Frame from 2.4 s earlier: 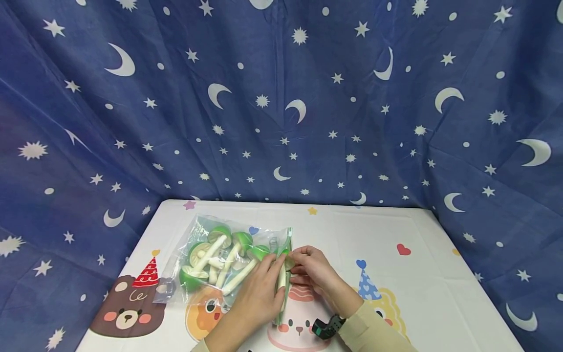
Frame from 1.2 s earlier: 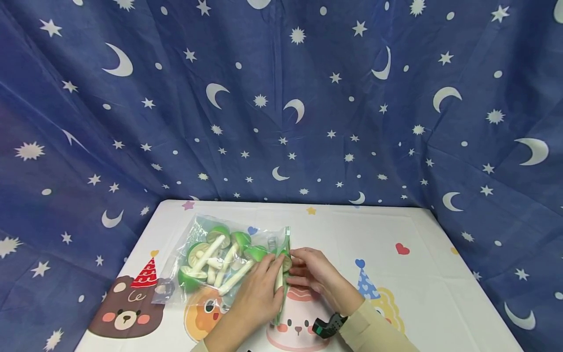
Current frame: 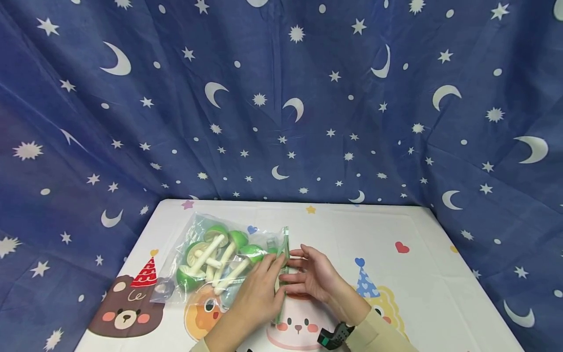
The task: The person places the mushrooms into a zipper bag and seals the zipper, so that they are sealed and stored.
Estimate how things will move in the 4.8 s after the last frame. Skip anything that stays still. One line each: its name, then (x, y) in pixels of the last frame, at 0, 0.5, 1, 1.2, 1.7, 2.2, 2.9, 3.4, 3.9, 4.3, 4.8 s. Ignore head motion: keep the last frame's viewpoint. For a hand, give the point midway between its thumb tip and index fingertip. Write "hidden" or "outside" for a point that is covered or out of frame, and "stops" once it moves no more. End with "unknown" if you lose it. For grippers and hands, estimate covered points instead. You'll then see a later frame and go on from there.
green-capped toy mushroom: (274, 253) (270, 252) (268, 250) (268, 250) (268, 251) (268, 251) (268, 250) (264, 252) stops

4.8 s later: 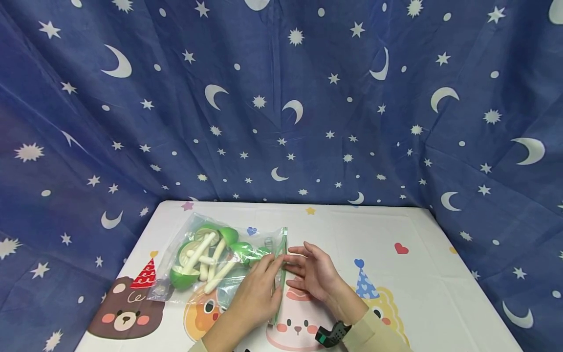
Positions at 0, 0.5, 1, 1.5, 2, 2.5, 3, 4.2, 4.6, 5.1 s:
left hand: (281, 269) (281, 268) (282, 268) (282, 270) (283, 274) (280, 274) (279, 279) (277, 268) (275, 262) (268, 245)
right hand: (294, 246) (296, 242) (295, 239) (287, 246) (283, 248) (281, 250) (280, 247) (276, 252) stops

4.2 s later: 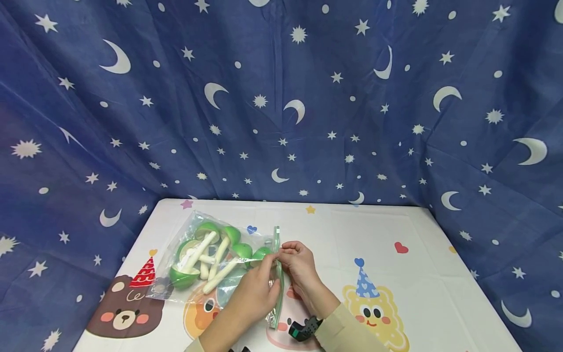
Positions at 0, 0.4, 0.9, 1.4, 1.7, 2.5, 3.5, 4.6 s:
left hand: (278, 267) (276, 261) (269, 244) (268, 230) (269, 223) (275, 226) (280, 229) (280, 228)
right hand: (277, 251) (278, 251) (279, 252) (279, 253) (279, 253) (279, 253) (281, 247) (282, 233)

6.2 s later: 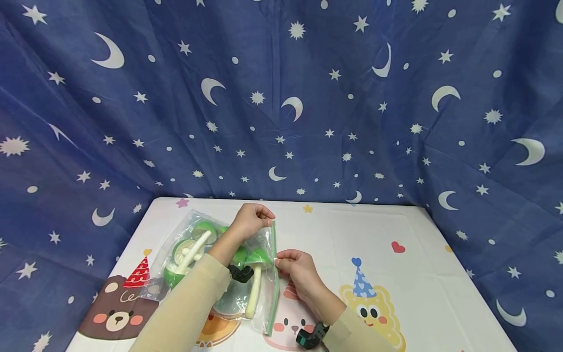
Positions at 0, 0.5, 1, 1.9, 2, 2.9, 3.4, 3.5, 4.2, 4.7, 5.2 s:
left hand: (272, 221) (272, 220) (268, 218) (266, 216) (266, 217) (262, 214) stops
right hand: (273, 259) (272, 269) (274, 277) (275, 289) (275, 291) (274, 305) (274, 314) (275, 315) (275, 315) (275, 313) (279, 305)

